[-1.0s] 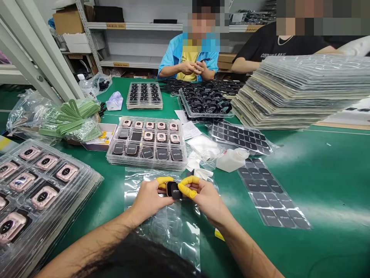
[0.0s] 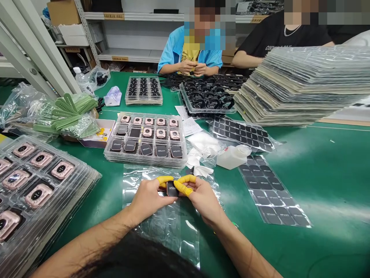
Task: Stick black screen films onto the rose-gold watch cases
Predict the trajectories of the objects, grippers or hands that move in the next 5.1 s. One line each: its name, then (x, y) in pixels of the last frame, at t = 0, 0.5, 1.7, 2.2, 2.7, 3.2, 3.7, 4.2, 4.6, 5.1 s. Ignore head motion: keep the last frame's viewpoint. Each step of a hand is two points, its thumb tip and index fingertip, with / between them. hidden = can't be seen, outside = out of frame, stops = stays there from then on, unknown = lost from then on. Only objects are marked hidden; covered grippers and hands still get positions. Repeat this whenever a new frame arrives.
rose-gold watch case: (172, 188) (172, 189) (154, 142) (134, 132) stops
rose-gold watch case: (148, 132) (148, 132) (148, 132) (147, 134) (171, 180) (167, 182) stops
black screen film: (172, 188) (172, 189) (155, 142) hidden hidden hidden hidden hidden hidden hidden
small white wipe: hidden hidden hidden hidden hidden (201, 169) (207, 165) (175, 186) (177, 187) (174, 182)
left hand: (176, 200)/(175, 182) (178, 202)/(175, 183) (175, 192)/(178, 178) (172, 193)/(178, 178) (180, 202)/(174, 177) (173, 193)/(170, 176) (172, 193)/(171, 177) (171, 197)/(172, 179) (174, 196)/(173, 178) (174, 197)/(172, 179)
right hand: (169, 185)/(176, 184) (169, 184)/(176, 182) (148, 137)/(153, 139) (145, 137)/(149, 135) (165, 178)/(170, 171) (203, 175)/(206, 177) (209, 168)/(206, 168) (177, 189)/(172, 194) (181, 183)/(169, 183) (175, 177)/(172, 180)

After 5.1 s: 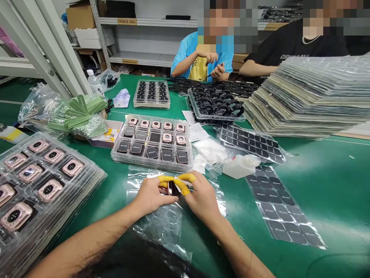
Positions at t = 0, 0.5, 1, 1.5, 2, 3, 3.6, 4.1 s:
black screen film: hidden hidden hidden (180, 184) (184, 187) (179, 195) (175, 195) (174, 194)
small white wipe: (179, 188) (170, 195) hidden hidden hidden hidden hidden hidden
left hand: (178, 202)/(176, 185) (176, 202)/(176, 185) (178, 201)/(177, 183) (172, 195)/(183, 192) (174, 203)/(188, 193) (177, 204)/(176, 183) stops
right hand: (180, 183)/(177, 185) (178, 184)/(175, 185) (192, 182)/(188, 173) (177, 186)/(180, 184) (182, 182)/(188, 185) (175, 194)/(182, 190) (173, 189)/(178, 190) (172, 193)/(179, 191)

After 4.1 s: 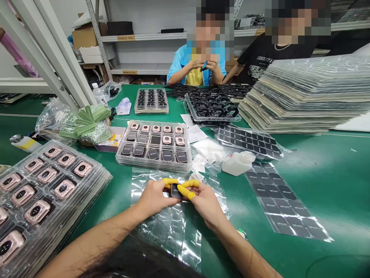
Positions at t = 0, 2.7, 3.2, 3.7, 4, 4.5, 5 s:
rose-gold watch case: (176, 192) (154, 140) stops
rose-gold watch case: (168, 140) (168, 140) (168, 140) (168, 140) (168, 141) (175, 189) (176, 188)

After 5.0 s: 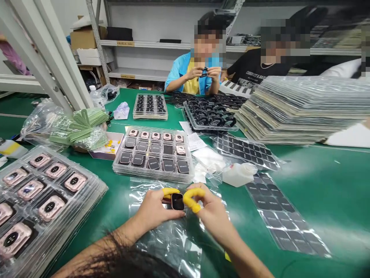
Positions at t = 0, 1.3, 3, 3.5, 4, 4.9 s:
rose-gold watch case: (177, 202) (177, 204) (183, 197) (175, 198) (171, 196) (172, 189)
sheet of black screen films: (282, 214) (282, 214) (282, 214) (282, 214) (282, 210) (290, 199)
left hand: (186, 216)/(182, 195) (179, 215)/(180, 196) (177, 212)/(175, 208) (171, 206)/(176, 195) (173, 203)/(172, 192) (170, 200)/(166, 201)
right hand: (186, 193)/(189, 197) (175, 200)/(179, 205) (98, 182)/(103, 178) unknown

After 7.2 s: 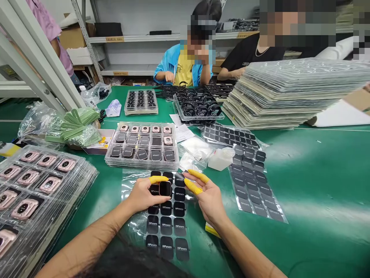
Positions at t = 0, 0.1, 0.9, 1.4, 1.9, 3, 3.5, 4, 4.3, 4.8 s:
rose-gold watch case: (165, 188) (165, 188) (164, 182) (163, 180) (165, 187) (165, 187) (161, 184) (162, 189) (170, 161) (156, 140)
black screen film: (179, 177) (179, 177) (179, 180) (194, 190) (164, 188) (164, 186) (163, 184) (163, 188) (168, 161) hidden
left hand: (169, 198)/(167, 182) (168, 197)/(168, 182) (174, 194)/(167, 177) (171, 193)/(165, 175) (167, 195)/(169, 180) (168, 195)/(169, 182) (163, 190)/(163, 181) (163, 198)/(167, 184) (170, 199)/(172, 180) (168, 194)/(173, 181)
right hand: (184, 179)/(187, 173) (183, 179)/(186, 173) (182, 178)/(184, 181) (194, 185)/(201, 191) (164, 181)/(171, 181) (163, 181)/(172, 181) (158, 179)/(162, 177) unknown

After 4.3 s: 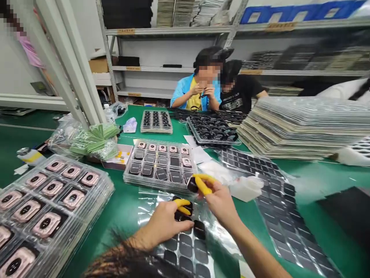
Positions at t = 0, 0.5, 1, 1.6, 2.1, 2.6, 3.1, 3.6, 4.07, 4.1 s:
rose-gold watch case: (193, 185) (176, 160) stops
rose-gold watch case: (186, 162) (189, 163) (196, 203) (184, 209) (186, 212) (186, 213) (187, 215) (186, 208) stops
black screen film: hidden hidden hidden hidden hidden hidden hidden (199, 205) (224, 212) (217, 214)
small white wipe: hidden hidden hidden hidden (202, 205) (190, 212) hidden hidden hidden hidden
left hand: (194, 231)/(194, 206) (190, 223)/(194, 207) (195, 230)/(189, 198) (190, 222)/(188, 203) (191, 227)/(189, 208) (190, 227)/(189, 209) (192, 226)/(190, 207) (194, 221)/(186, 200) stops
right hand: (191, 177)/(188, 176) (185, 163)/(189, 163) (193, 199)/(198, 194) (209, 212)/(212, 212) (203, 201)/(202, 204) (187, 209)/(189, 216) (199, 208)/(196, 200) (199, 202)/(199, 200) (219, 208)/(217, 210) (215, 208)/(213, 209)

